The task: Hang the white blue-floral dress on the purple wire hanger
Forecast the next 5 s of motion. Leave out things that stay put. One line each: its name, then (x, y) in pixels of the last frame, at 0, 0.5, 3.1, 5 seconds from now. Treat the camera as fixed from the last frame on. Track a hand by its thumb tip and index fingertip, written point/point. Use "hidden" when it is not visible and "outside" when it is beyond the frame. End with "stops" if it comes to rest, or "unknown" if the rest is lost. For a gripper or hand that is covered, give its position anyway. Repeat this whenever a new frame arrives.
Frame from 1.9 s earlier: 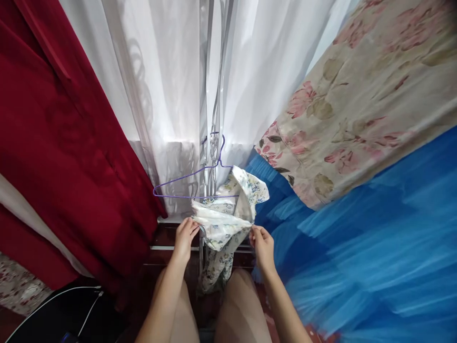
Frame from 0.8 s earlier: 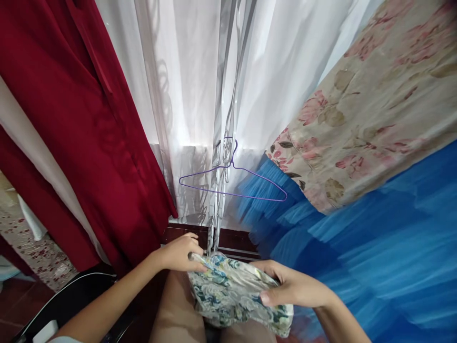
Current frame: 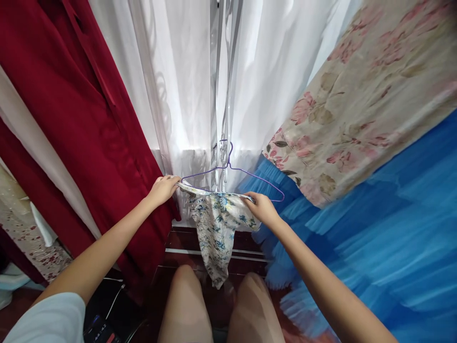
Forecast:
purple wire hanger: (229, 176) (228, 176) (226, 172) (214, 174)
left hand: (179, 187)/(183, 183) (176, 181)/(181, 180) (166, 187)/(173, 189) unknown
right hand: (243, 199)/(240, 198) (236, 204)/(236, 206) (281, 199)/(273, 200) (243, 273)/(228, 270)

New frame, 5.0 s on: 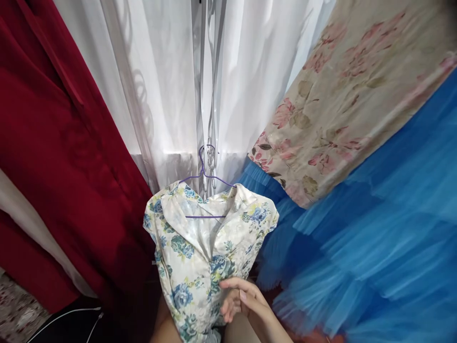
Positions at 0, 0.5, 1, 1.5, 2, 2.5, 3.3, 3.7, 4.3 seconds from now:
white blue-floral dress: hidden (200, 243) (199, 240) (220, 234) (206, 233) (201, 240) (204, 236) (207, 228) (219, 290)
right hand: (239, 291)/(222, 289) (215, 261)/(216, 264) (215, 252)/(219, 269) (203, 268)/(207, 285) (207, 198)/(207, 207) (209, 199)/(208, 208) (206, 206)/(207, 213) (212, 232)/(218, 240) (232, 280)/(226, 270)

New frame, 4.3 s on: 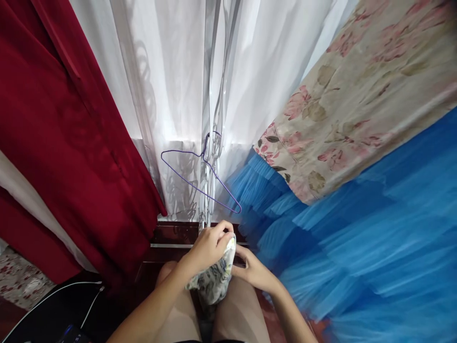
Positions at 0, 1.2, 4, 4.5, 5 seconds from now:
white blue-floral dress: (216, 274) (207, 236) (198, 245) (206, 230) (205, 225)
purple wire hanger: (201, 173) (200, 168) (226, 171) stops
left hand: (230, 232)/(232, 235) (173, 226)/(170, 232) unknown
right hand: (229, 266)/(224, 256) (226, 178)/(226, 182) (257, 227)/(270, 197) (233, 248)/(233, 247) (220, 250)/(224, 263)

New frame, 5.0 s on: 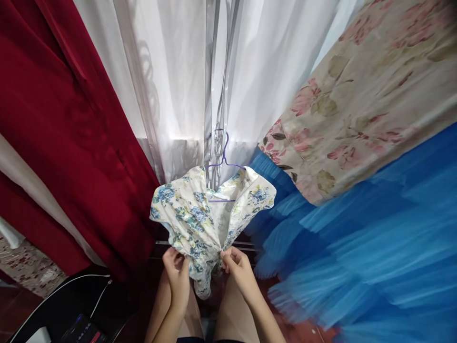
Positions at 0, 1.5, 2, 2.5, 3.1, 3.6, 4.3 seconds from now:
white blue-floral dress: (206, 225) (216, 229) (221, 219) (232, 220) (236, 250) (230, 282) (211, 239)
right hand: (221, 251)/(226, 264) (229, 190)/(233, 200) (223, 207)/(228, 214) (242, 212)/(246, 221) (242, 253)/(243, 246) (234, 251)/(230, 253) (239, 209)/(234, 199)

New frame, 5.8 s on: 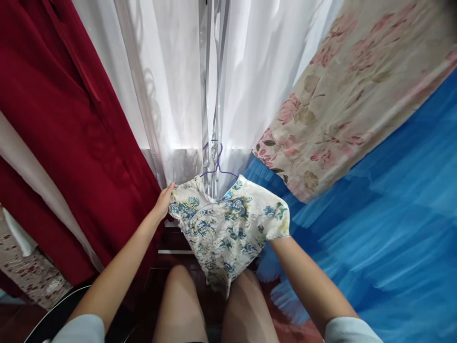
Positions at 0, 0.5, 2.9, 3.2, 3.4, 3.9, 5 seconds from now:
white blue-floral dress: (224, 229) (214, 225) hidden hidden (196, 233) (193, 225) (201, 219)
purple wire hanger: (218, 176) (218, 176) (205, 175) stops
left hand: (174, 182)/(180, 189) (160, 199)/(162, 198) unknown

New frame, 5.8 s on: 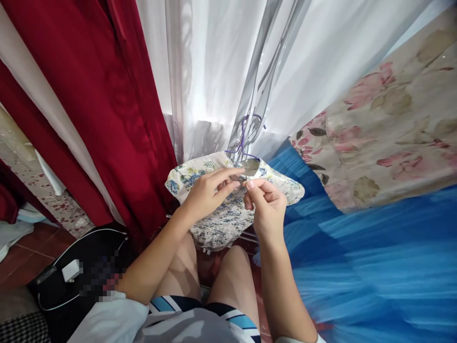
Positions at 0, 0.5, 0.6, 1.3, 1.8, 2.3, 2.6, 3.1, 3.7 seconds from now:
white blue-floral dress: (223, 208) (224, 188) (225, 190) (245, 256) (262, 257) (224, 210) (222, 203) (228, 203) (236, 204)
purple wire hanger: (241, 157) (241, 157) (241, 157) (241, 157) (241, 157) (232, 156) (233, 155) (236, 155) (237, 144)
left hand: (234, 184)/(240, 179) (173, 147)/(177, 151) unknown
right hand: (250, 183)/(245, 188) (233, 205)/(237, 215) (230, 210)/(234, 220) (243, 248)/(237, 239) (298, 241)/(300, 242) (266, 173)/(261, 172) (265, 181)/(255, 168) (270, 178)/(265, 179) (321, 172)/(303, 173)

